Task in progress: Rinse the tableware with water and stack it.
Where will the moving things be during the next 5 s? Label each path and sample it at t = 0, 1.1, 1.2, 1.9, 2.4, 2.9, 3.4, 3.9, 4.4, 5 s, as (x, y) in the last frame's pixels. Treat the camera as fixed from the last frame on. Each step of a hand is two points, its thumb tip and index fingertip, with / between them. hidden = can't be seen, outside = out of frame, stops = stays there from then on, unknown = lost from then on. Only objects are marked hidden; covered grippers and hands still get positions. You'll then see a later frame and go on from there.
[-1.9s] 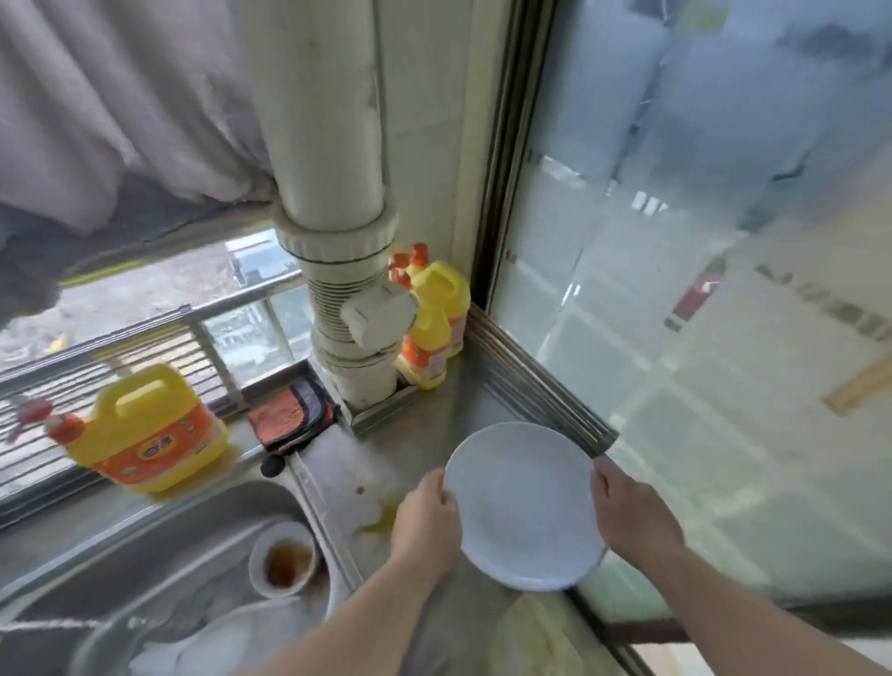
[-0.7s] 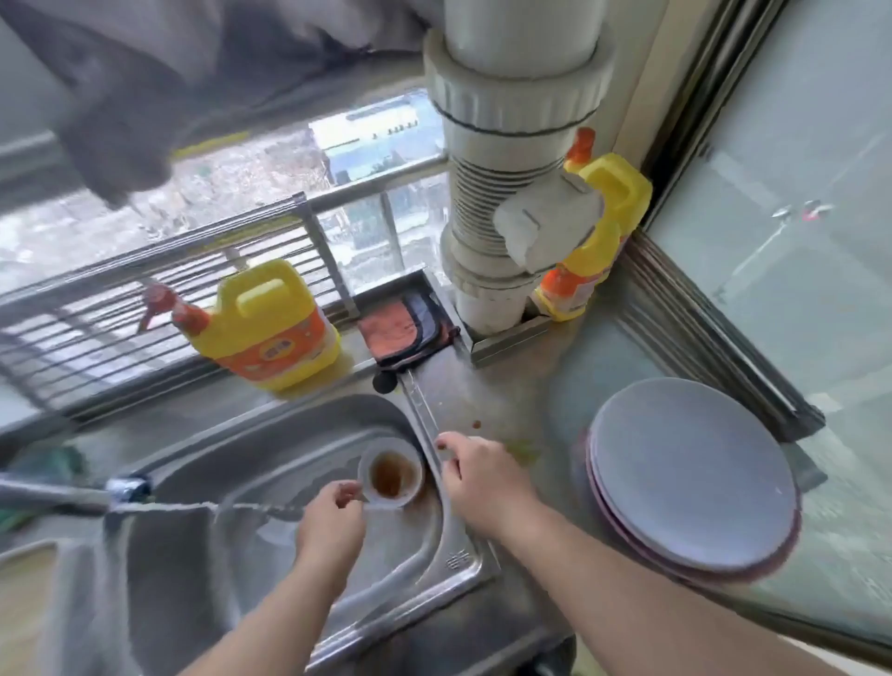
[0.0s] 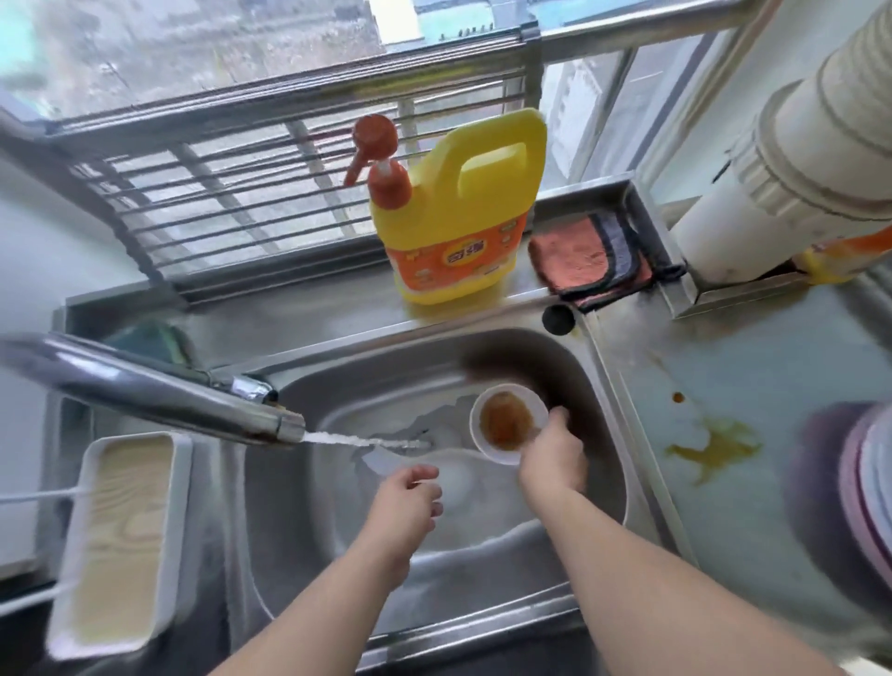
small white bowl: (507, 422) (484, 493) (481, 511) (515, 416) (497, 387) (382, 442) (396, 461) (406, 462) (416, 464) (384, 443)
small white bowl: hidden hidden hidden (540, 488) (513, 486) (328, 535) (303, 529) (279, 494) (279, 500) (279, 516)
left hand: (432, 495)/(437, 478) (430, 457)/(466, 486) (441, 471)/(477, 495) (549, 487)/(501, 481) (500, 510)/(507, 508) (320, 544)/(315, 511) (269, 535)/(254, 513) (213, 492)/(230, 474) (203, 488)/(226, 476) (219, 499)/(237, 485)
right hand: (551, 440)/(554, 421) (505, 511)/(489, 467) (499, 523)/(476, 485) (543, 431)/(531, 387) (482, 402)/(480, 354) (412, 405)/(396, 407) (421, 412)/(411, 422) (427, 409)/(415, 429) (410, 420)/(408, 412) (374, 486)/(387, 373)

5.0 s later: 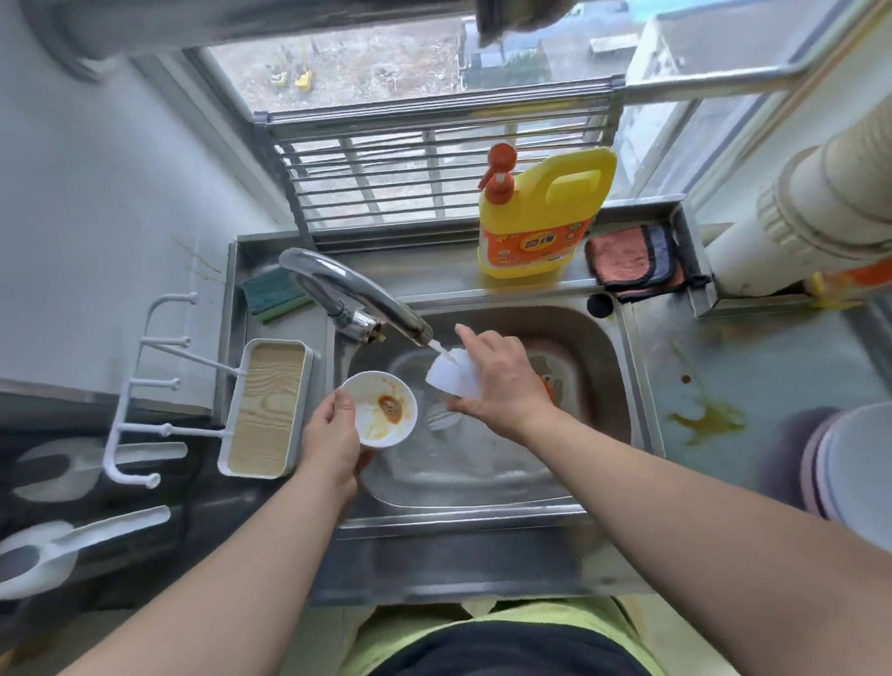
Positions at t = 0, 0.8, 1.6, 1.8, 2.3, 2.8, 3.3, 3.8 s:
small white bowl: (454, 374) (448, 405) (447, 360) (457, 372) (479, 385) (554, 397) (572, 417) (582, 415)
small white bowl: (376, 410) (376, 415) (370, 436) (369, 438) (380, 421) (442, 373) (457, 382) (479, 393)
left hand: (342, 389)/(350, 385) (346, 392)/(357, 386) (330, 417)/(343, 412) (330, 420)/(343, 415) (342, 407)/(352, 400) (403, 357)/(419, 358) (429, 351)/(442, 362) (461, 371)/(464, 370)
right hand: (447, 399)/(465, 323) (483, 420)/(464, 393) (462, 338)/(451, 362) (483, 351)/(448, 385) (506, 387)/(490, 351) (549, 396)/(565, 359) (568, 414)/(581, 377) (580, 411)/(595, 375)

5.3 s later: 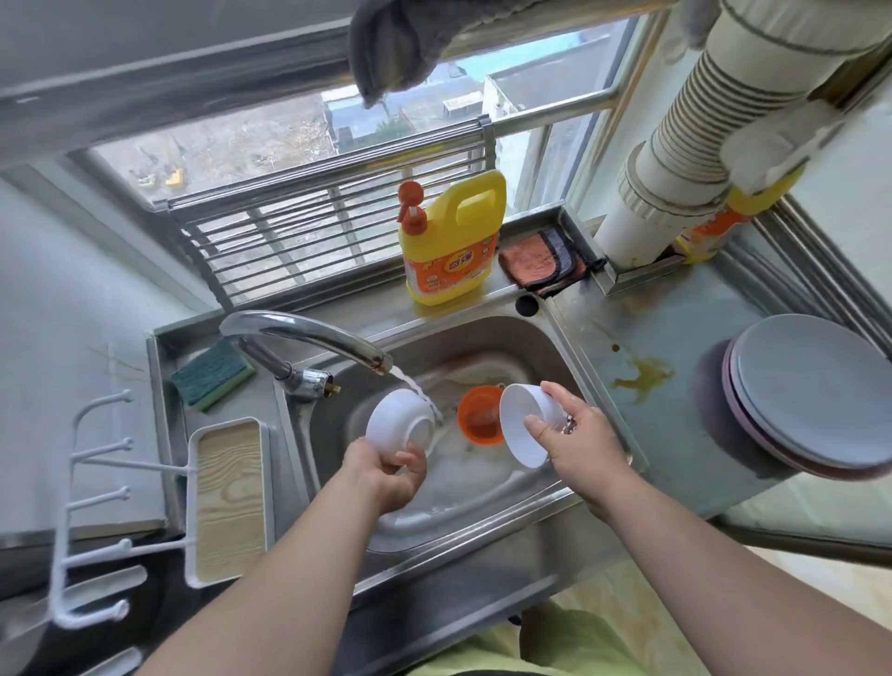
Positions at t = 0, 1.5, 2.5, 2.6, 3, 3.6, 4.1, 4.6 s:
small white bowl: (531, 424) (538, 426) (536, 431) (533, 432) (539, 436) (522, 430) (513, 428) (511, 428)
small white bowl: (401, 425) (449, 411) (431, 400) (439, 403) (462, 401) (437, 389) (413, 398) (406, 420)
left hand: (391, 443)/(415, 444) (438, 409)/(440, 373) (432, 423)/(418, 377) (431, 434)/(428, 386) (450, 413)/(478, 399) (449, 404)/(431, 368) (405, 386)/(415, 388) (407, 427)/(414, 428)
right hand: (527, 418)/(540, 381) (535, 422)/(551, 386) (530, 431)/(550, 391) (528, 439)/(551, 394) (529, 441)/(553, 398) (514, 435)/(535, 394) (505, 431)/(529, 392) (505, 429)/(527, 390)

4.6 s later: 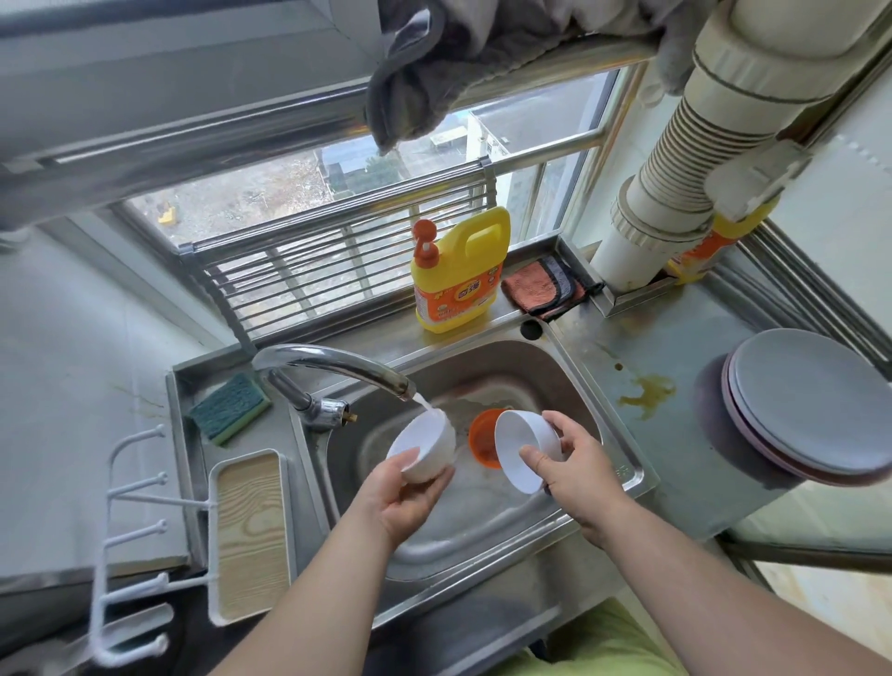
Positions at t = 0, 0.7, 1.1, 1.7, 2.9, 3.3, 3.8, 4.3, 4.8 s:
small white bowl: (527, 449) (574, 428) (622, 393) outside hidden hidden hidden hidden hidden
small white bowl: (422, 446) (473, 475) (584, 438) hidden hidden hidden hidden hidden hidden
small orange bowl: (484, 438) (484, 438) (484, 438) (484, 438) (447, 442) (444, 423) (409, 431) (427, 432) (403, 437)
left hand: (425, 452)/(430, 453) (480, 468)/(451, 436) (544, 396)/(554, 390) (821, 402)/(805, 384) (434, 434)/(434, 429) (420, 450)/(415, 432) (399, 423)/(414, 419) (396, 423)/(412, 412) (379, 436)/(391, 438)
right hand: (521, 450)/(539, 411) (566, 411)/(561, 398) (613, 374)/(595, 390) (874, 374)/(854, 379) (471, 433)/(468, 432) (462, 434)/(441, 387) (405, 434)/(403, 412) (457, 413)/(446, 413) (447, 397)/(450, 418)

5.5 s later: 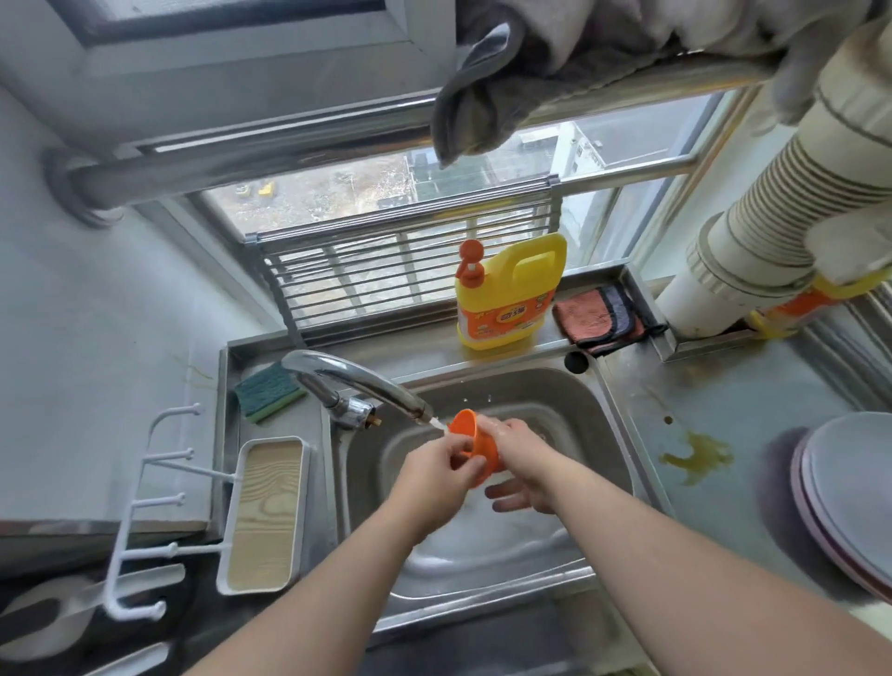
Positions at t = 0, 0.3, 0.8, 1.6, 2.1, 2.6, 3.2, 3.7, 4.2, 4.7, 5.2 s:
small orange bowl: (472, 445) (501, 454) (505, 445) (452, 439) (457, 459) (453, 452) (472, 465) (491, 517) (651, 472) outside outside
left hand: (481, 456)/(487, 459) (509, 470)/(499, 489) (430, 372)/(445, 384) (418, 437)/(437, 445) (435, 460)/(442, 458) (429, 435)/(459, 462) (435, 456)/(456, 479) (498, 493)/(520, 516) (634, 480)/(641, 448) outside (522, 481)/(532, 466)
right hand: (476, 416)/(485, 436) (508, 448)/(505, 452) (524, 444)/(530, 415) (485, 425)/(467, 421) (492, 439)/(476, 446) (483, 420)/(472, 420) (499, 433)/(502, 462) (499, 491)/(488, 486) (693, 466)/(674, 458) outside (604, 456)/(583, 450)

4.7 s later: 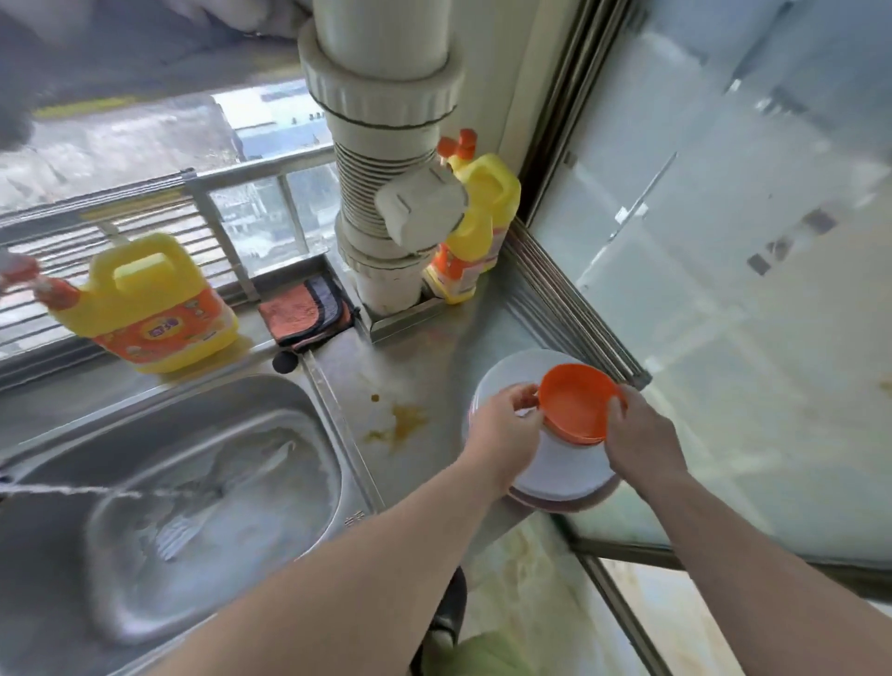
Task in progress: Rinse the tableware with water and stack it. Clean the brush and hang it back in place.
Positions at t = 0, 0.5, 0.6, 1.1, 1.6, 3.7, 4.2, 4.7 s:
small orange bowl: (580, 403) (542, 403) stops
white dish brush: (209, 509) (209, 509) (213, 507) (234, 497) (129, 493) hidden (82, 525) (65, 490)
left hand: (538, 410)/(548, 392) (216, 505)/(227, 485) (171, 536)/(180, 521) (122, 577)/(136, 552) (47, 507)/(99, 489) unknown
right hand: (617, 396)/(609, 400) (285, 454)/(271, 453) (255, 474)/(246, 478) (252, 509)/(259, 506) (81, 499)/(59, 511) (12, 522)/(7, 492) (55, 522)/(37, 536) (164, 479)/(138, 461)

